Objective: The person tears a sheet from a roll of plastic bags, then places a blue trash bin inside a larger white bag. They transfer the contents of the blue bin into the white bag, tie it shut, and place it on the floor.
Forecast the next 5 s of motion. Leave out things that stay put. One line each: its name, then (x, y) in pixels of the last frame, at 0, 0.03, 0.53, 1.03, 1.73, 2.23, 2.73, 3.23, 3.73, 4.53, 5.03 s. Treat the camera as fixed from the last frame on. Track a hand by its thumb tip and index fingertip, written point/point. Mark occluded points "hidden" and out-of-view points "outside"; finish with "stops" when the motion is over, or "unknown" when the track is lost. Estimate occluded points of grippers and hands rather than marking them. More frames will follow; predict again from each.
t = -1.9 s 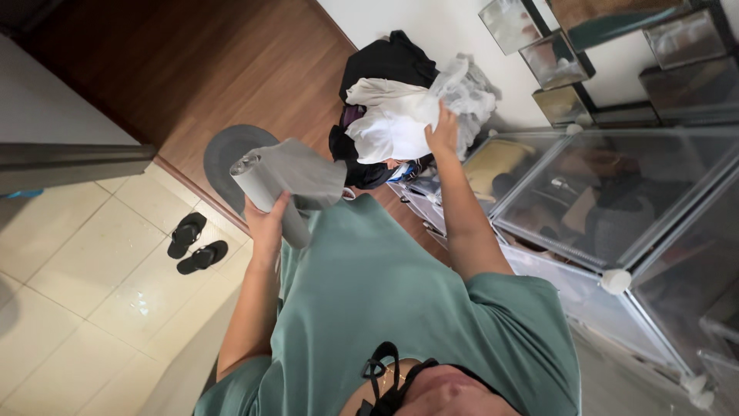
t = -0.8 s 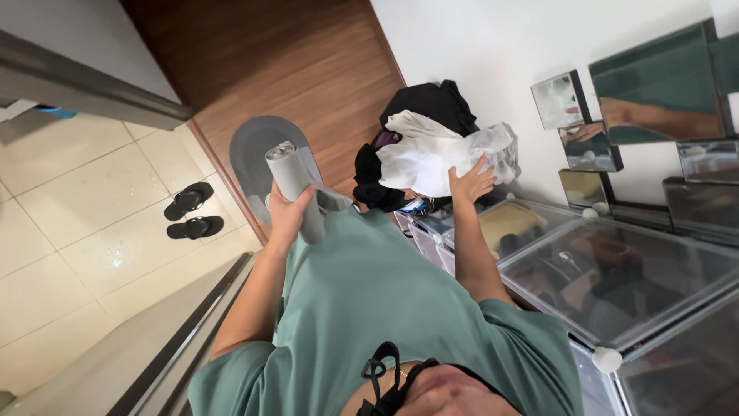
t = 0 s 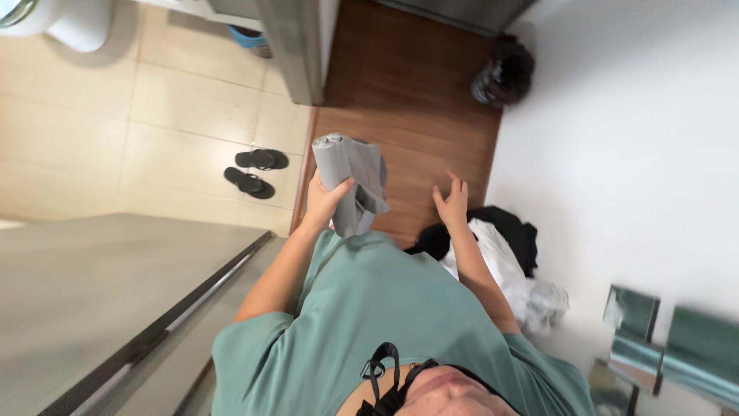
roll of gray plastic bags: (336, 179) (330, 177) (244, 149) (231, 145) (163, 186) (141, 230) (159, 229) (157, 228) (179, 202) (201, 182) (189, 183)
single gray plastic bag: hidden hidden hidden hidden (215, 121) (172, 135) (184, 134) (182, 130) (205, 122) (208, 141) (209, 134)
left hand: (352, 181)/(342, 164) (345, 177)/(337, 161) (260, 147)/(250, 133) (242, 142)/(223, 123) (176, 174)/(157, 162) (135, 212)/(118, 213) (128, 218)/(143, 203) (114, 234)/(130, 205) (155, 190)/(150, 178) (163, 170)/(180, 152) (150, 182)/(166, 159)
right hand: (436, 188)/(448, 170) (430, 182)/(441, 164) (343, 133)/(338, 120) (276, 73)/(267, 69) (211, 47)/(220, 42) (218, 12)/(211, 15) outside outside (236, 63)/(196, 40) (164, 101)/(168, 104) (163, 81)/(170, 87)

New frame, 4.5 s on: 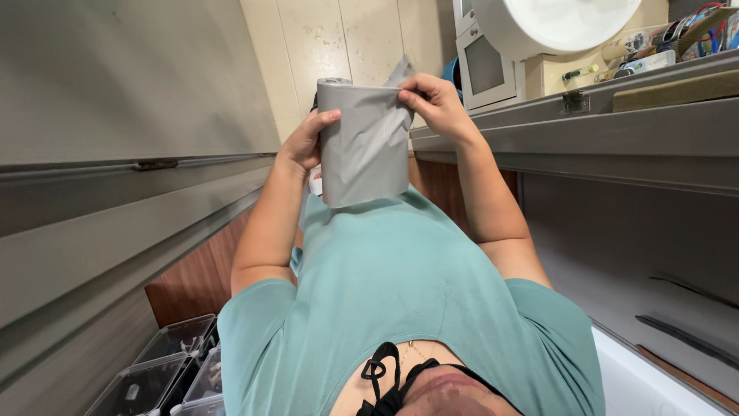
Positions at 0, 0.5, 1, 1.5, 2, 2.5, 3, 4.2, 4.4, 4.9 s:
roll of gray plastic bags: (335, 142) (331, 133) (318, 129) (304, 126) (279, 129) (268, 127) (260, 133) (287, 144) (283, 145) (321, 139)
single gray plastic bag: (376, 139) (382, 135) (386, 130) (377, 124) (381, 129) (372, 121) (362, 109) (374, 125) (373, 124) (382, 124)
left hand: (336, 113)/(353, 109) (319, 102)/(344, 104) (329, 102)/(339, 90) (294, 77)/(316, 82) (286, 85)/(289, 81) (270, 82)/(262, 71) (252, 87)/(247, 77) (270, 93)/(295, 94) (269, 95)/(291, 94) (288, 83)/(314, 74)
right hand: (400, 95)/(397, 96) (414, 83)/(410, 87) (430, 81)/(434, 85) (454, 80)/(459, 84) (468, 117)/(480, 114) (475, 103)/(472, 91) (484, 77)/(482, 71) (480, 86)/(478, 81) (490, 81)/(488, 80) (416, 130)/(398, 178)

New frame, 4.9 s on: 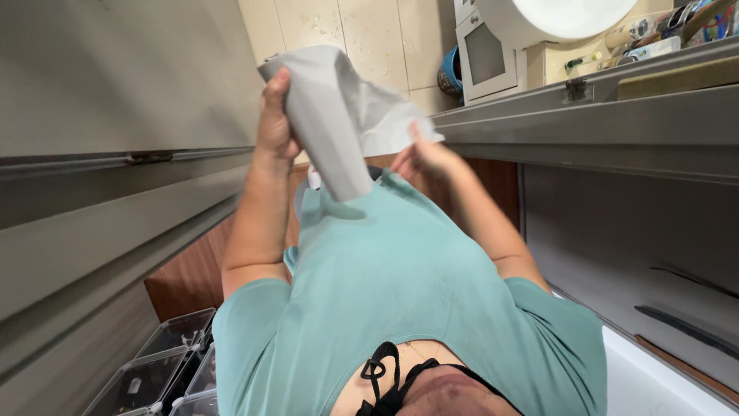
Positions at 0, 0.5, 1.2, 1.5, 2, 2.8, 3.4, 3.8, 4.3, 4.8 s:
roll of gray plastic bags: (316, 132) (337, 156) (264, 190) (255, 208) (259, 208) (351, 148) (322, 131) (307, 106) (298, 100) (285, 96)
single gray plastic bag: (379, 116) (339, 80) (401, 99) (404, 108) (417, 109) (384, 155) (394, 133) (400, 111) stops
left hand: (281, 73)/(308, 64) (283, 91)/(330, 78) (231, 156)/(248, 142) (233, 173)/(245, 165) (243, 170)/(249, 167) (363, 117)/(362, 99) (324, 104)/(348, 96) (304, 89)/(327, 82) (294, 90)/(315, 84) (278, 81)/(300, 78)
right hand: (413, 121)/(395, 171) (385, 99)/(354, 117) (551, 41)/(516, 10) (560, 18)/(540, 7) (604, 17)/(585, 2) (373, 126)/(371, 112) (420, 89)/(427, 98) (453, 74)/(454, 80) (466, 75)/(466, 80) (479, 75)/(479, 83)

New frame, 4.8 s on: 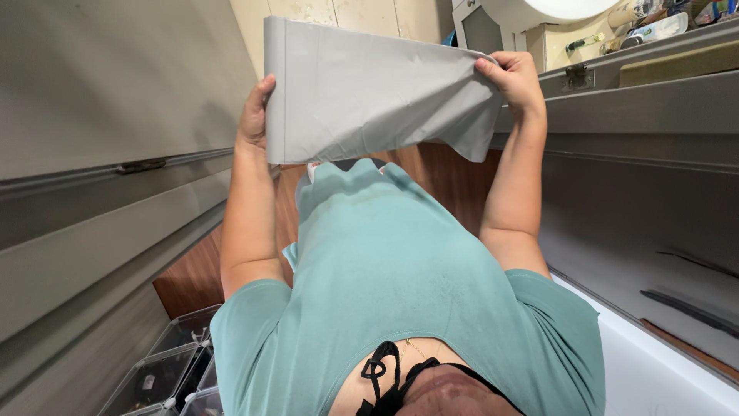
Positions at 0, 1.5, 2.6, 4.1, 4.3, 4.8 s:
roll of gray plastic bags: (278, 92) (351, 117) (336, 112) (349, 125) (353, 126) (338, 116)
single gray plastic bag: (395, 98) (382, 128) (369, 154) (396, 81) (400, 77) (399, 90)
left hand: (270, 78)/(293, 73) (369, 107)/(370, 86) (354, 112)/(347, 88) (353, 99)/(365, 87) (362, 103)/(375, 97) (320, 68)/(342, 85)
right hand: (478, 63)/(478, 71) (384, 102)/(386, 97) (363, 103)/(359, 95) (419, 62)/(418, 71) (424, 51)/(415, 58) (429, 60)/(411, 59)

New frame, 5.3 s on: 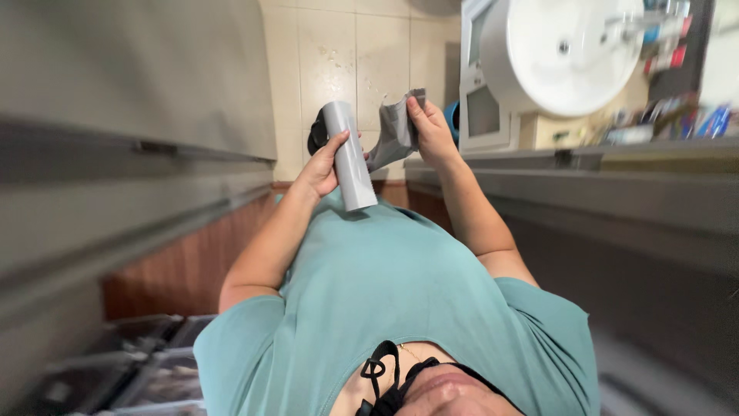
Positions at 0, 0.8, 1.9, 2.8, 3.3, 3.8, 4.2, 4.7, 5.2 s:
roll of gray plastic bags: (349, 156) (337, 309) outside outside outside outside outside outside hidden
single gray plastic bag: (396, 129) (317, 272) outside outside outside (266, 377) (229, 312) (275, 192) (330, 132)
left hand: (345, 133)/(356, 137) (320, 310)/(323, 287) outside (285, 407)/outside outside (304, 362)/(258, 376) (263, 316)/(254, 303) (300, 190)/(290, 174) (336, 143)/(332, 116)
right hand: (414, 102)/(399, 106) (288, 255)/(291, 263) outside outside (234, 414)/(241, 415) (249, 379)/(254, 382) (402, 391)/(378, 391) (621, 397)/(580, 405) (416, 104)/(429, 85)

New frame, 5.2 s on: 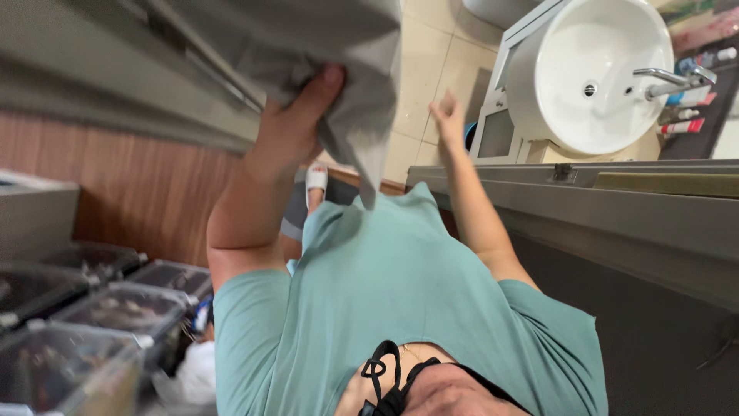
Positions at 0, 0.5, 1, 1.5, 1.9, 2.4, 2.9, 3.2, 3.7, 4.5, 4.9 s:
single gray plastic bag: (329, 64) (283, 30) (412, 123) (388, 76) (384, 78) (374, 88) (372, 88) (369, 94) (371, 97) (390, 97) (390, 93)
left hand: (331, 75)/(335, 49) outside (308, 94)/(281, 67) (349, 48)/(375, 86) (364, 71)/(380, 56) (345, 92)/(370, 86) (344, 96)/(363, 87) (337, 86)/(361, 74) (340, 86)/(359, 80) (383, 116)/(379, 95) (372, 95)/(379, 87)
right hand: (431, 103)/(448, 90) (429, 110)/(405, 103) (484, 116)/(471, 106) (365, 137)/(367, 126) (393, 149)/(391, 123) (441, 73)/(421, 70) (413, 86)/(417, 87) (430, 86)/(422, 97) (418, 113)/(417, 115) (386, 103)/(395, 84) (395, 104)/(394, 85)

